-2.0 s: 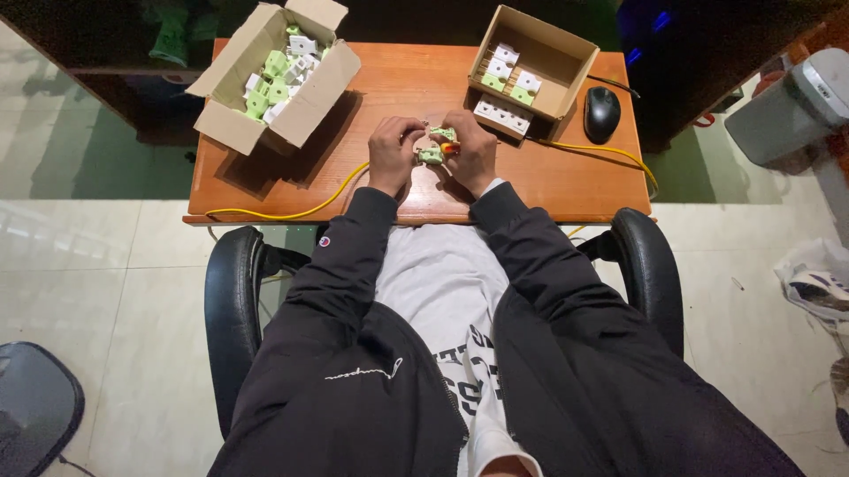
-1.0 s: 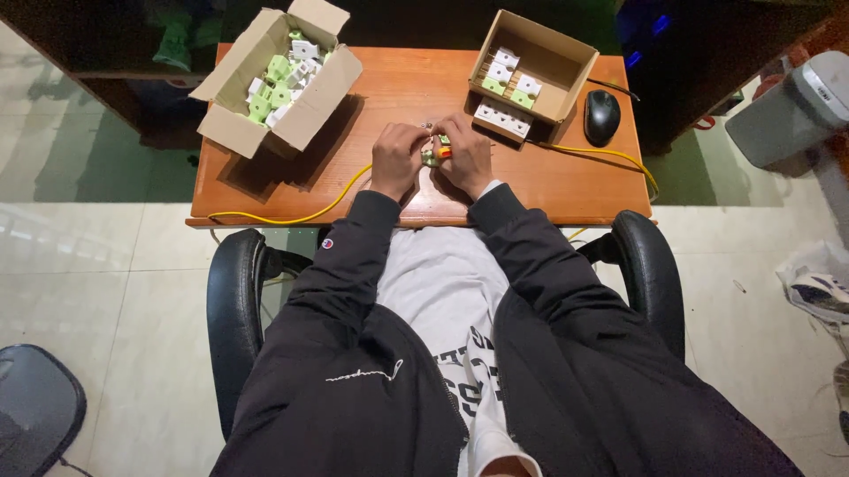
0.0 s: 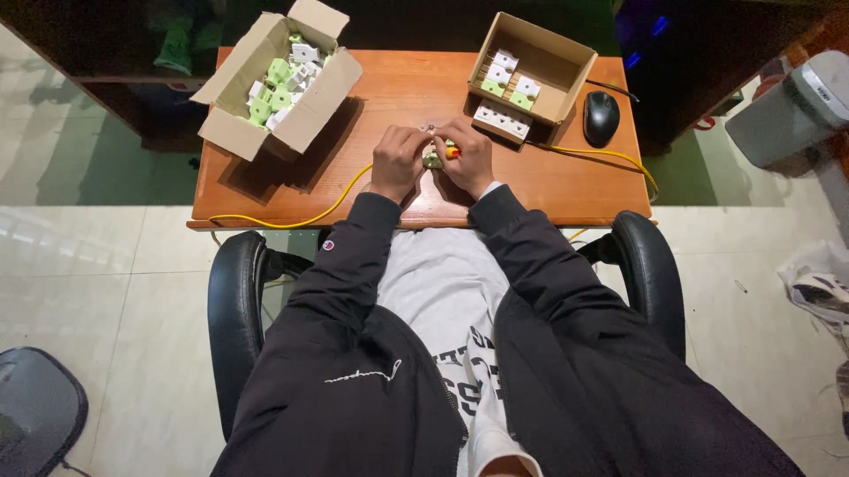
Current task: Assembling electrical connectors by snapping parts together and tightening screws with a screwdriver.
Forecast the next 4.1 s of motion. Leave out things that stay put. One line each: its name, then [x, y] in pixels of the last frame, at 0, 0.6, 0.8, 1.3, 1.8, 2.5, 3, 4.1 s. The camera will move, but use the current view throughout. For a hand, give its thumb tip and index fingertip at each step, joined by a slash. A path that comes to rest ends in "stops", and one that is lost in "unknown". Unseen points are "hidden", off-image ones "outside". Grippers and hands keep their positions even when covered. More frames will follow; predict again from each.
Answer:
right hand: [434, 137]/[433, 138] [438, 142]/[438, 141] [440, 142]/[440, 139] [452, 130]/[447, 127] [435, 140]/[433, 135] stops

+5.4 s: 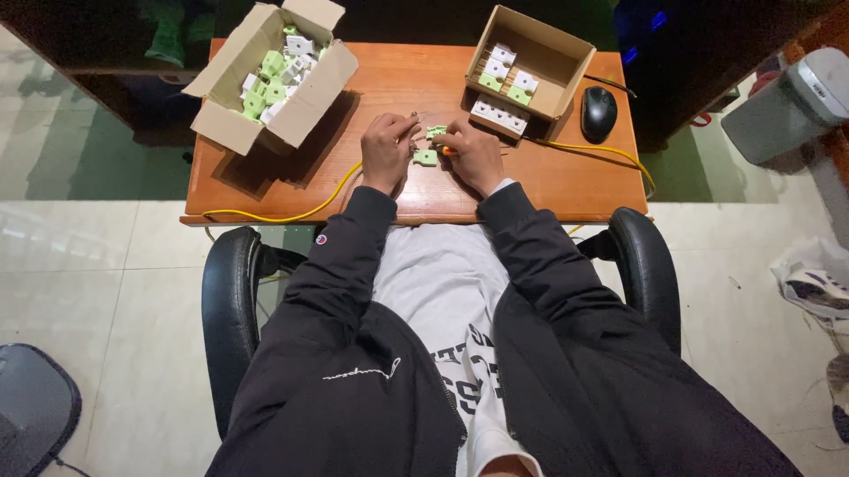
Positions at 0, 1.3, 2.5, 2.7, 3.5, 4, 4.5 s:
yellow and red screwdriver: [446, 150] [464, 137] [454, 145] [453, 147] [465, 120] [433, 133] [427, 141]
left hand: [419, 124]/[418, 120] [432, 138]/[430, 127] [437, 142]/[438, 131] [438, 140]/[436, 135] [432, 145]/[430, 142] [431, 145]/[429, 140] [429, 142]/[424, 147]
right hand: [435, 156]/[434, 142] [440, 129]/[439, 113] [441, 142]/[437, 139] [438, 146]/[437, 140] [455, 119]/[446, 113] [429, 123]/[436, 120] [418, 133]/[434, 124]

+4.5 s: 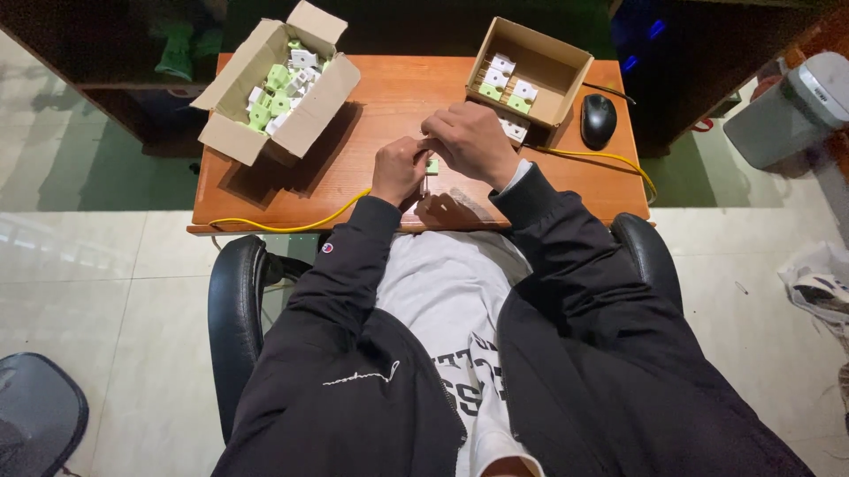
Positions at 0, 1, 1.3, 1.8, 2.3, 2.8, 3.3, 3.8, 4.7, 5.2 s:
yellow and red screwdriver: [427, 150] hidden hidden hidden hidden hidden hidden [413, 149] [403, 133] [403, 132]
left hand: [430, 151]/[425, 155] [419, 157]/[417, 159] [421, 157]/[418, 157] [424, 153]/[420, 157] [424, 153]/[420, 159] [425, 156]/[421, 158] [426, 154]/[422, 155] [420, 150]/[416, 155] [405, 139]/[401, 134] [401, 136]/[390, 150]
right hand: [418, 142]/[434, 133] [416, 138]/[412, 137] [411, 144]/[408, 135] [411, 138]/[410, 130] [414, 137]/[419, 133] [416, 142]/[414, 131] [413, 145]/[414, 132] [414, 138]/[417, 129] [399, 119]/[412, 108] [383, 124]/[401, 115]

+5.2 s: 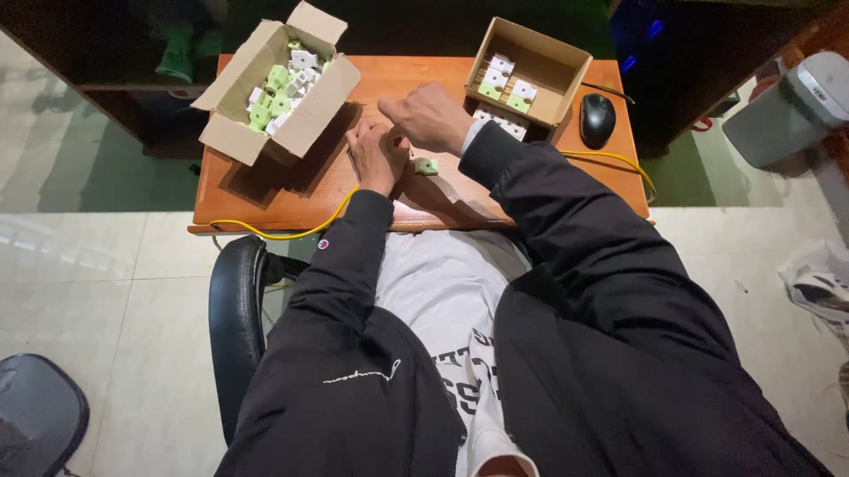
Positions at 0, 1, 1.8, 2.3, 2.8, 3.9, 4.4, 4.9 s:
yellow and red screwdriver: [403, 133] [405, 132] [457, 131] [452, 121] [451, 119] [444, 113] stops
yellow cable: [299, 235] [298, 235] [301, 213] [301, 205] stops
left hand: [401, 137]/[390, 151] [407, 137]/[406, 136] [445, 136]/[439, 120] [442, 146]/[443, 124] [436, 147]/[440, 133] [435, 153]/[439, 147] stops
right hand: [383, 125]/[401, 116] [389, 128]/[422, 115] [454, 142]/[457, 124] [448, 136]/[447, 139] [453, 133]/[450, 138] [447, 130]/[439, 123] [449, 129]/[449, 138] [444, 139]/[442, 139]

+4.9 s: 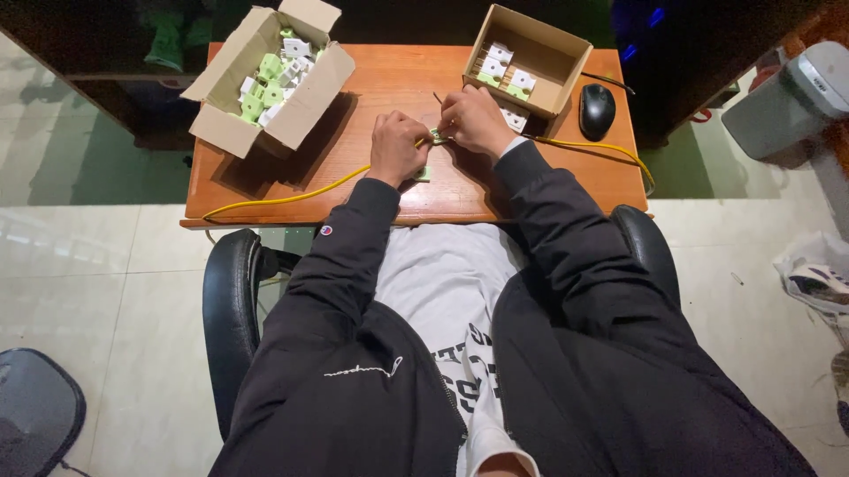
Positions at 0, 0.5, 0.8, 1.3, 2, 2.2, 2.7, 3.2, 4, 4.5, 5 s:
yellow and red screwdriver: [439, 101] [440, 99] [440, 99] [443, 99] [446, 101] [447, 98] [447, 97] [453, 102] [466, 110] stops
green plug body half: [436, 136] [434, 136] [435, 136] [435, 135] [437, 133] [437, 132] [439, 131] [438, 138] [387, 105] [407, 111] [430, 118]
green plug cover half: [422, 174] [422, 174] [422, 174] [423, 164] [438, 120] [439, 120] [441, 122] [439, 130] [392, 99] [413, 111] [435, 118]
left hand: [430, 139]/[433, 140] [416, 130]/[423, 133] [426, 133]/[425, 135] [423, 174]/[416, 160] [435, 139]/[431, 119] [433, 139]/[430, 120] [431, 137]/[429, 121] [435, 141]/[434, 129] [400, 113]/[391, 102] [417, 119]/[409, 106] [436, 129]/[430, 118]
right hand: [442, 131]/[439, 132] [443, 129]/[443, 134] [436, 134]/[440, 133] [439, 129]/[445, 134] [443, 128]/[443, 127] [444, 126]/[443, 125] [447, 129]/[440, 112] [434, 140]/[442, 127] [421, 143]/[425, 137] [408, 149]/[415, 151] [433, 129]/[433, 129]

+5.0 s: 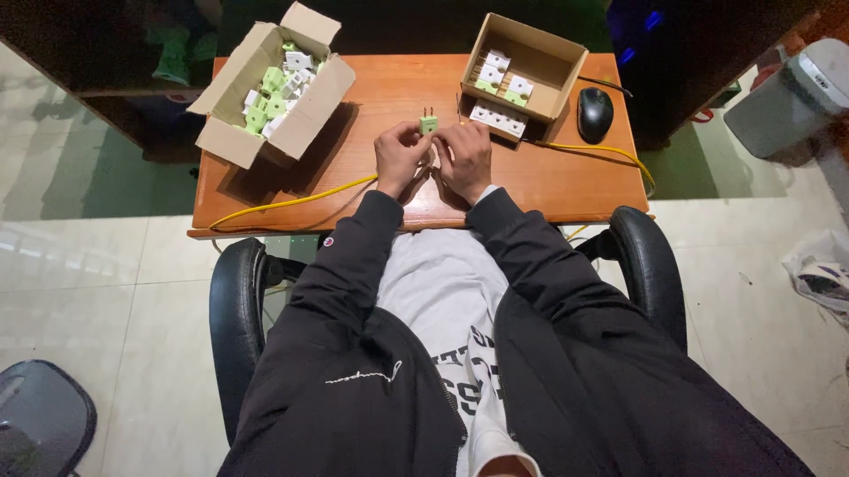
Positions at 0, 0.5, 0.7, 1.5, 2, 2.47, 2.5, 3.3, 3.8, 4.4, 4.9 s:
yellow and red screwdriver: [462, 117] [462, 117] [462, 117] [462, 117] [462, 117] [462, 117] [462, 117] [462, 117] [462, 117] [449, 129] [458, 137]
green plug body half: [428, 126] [432, 131] [434, 131] [434, 134] [434, 134] [434, 133] [434, 134] [433, 136] [433, 133] [408, 121] [408, 120]
green plug cover half: [430, 126] [432, 131] [435, 129] [436, 132] [435, 132] [435, 131] [435, 131] [434, 133] [435, 131] [409, 121] [409, 120]
left hand: [435, 136]/[429, 125] [437, 143]/[433, 131] [436, 143]/[432, 131] [425, 138]/[425, 144] [417, 133]/[419, 126] [422, 136]/[422, 128] [422, 136]/[423, 128] [429, 132]/[430, 117] [436, 148]/[431, 114] [412, 134]/[404, 107] [411, 134]/[402, 106]
right hand: [431, 136]/[432, 137] [434, 132]/[439, 128] [434, 135]/[437, 113] [430, 140]/[434, 121] [432, 139]/[434, 122] [432, 139]/[434, 121] [432, 139]/[434, 121] [429, 140]/[430, 123] [429, 138]/[433, 122] [450, 143]/[452, 124] [473, 144]/[471, 131]

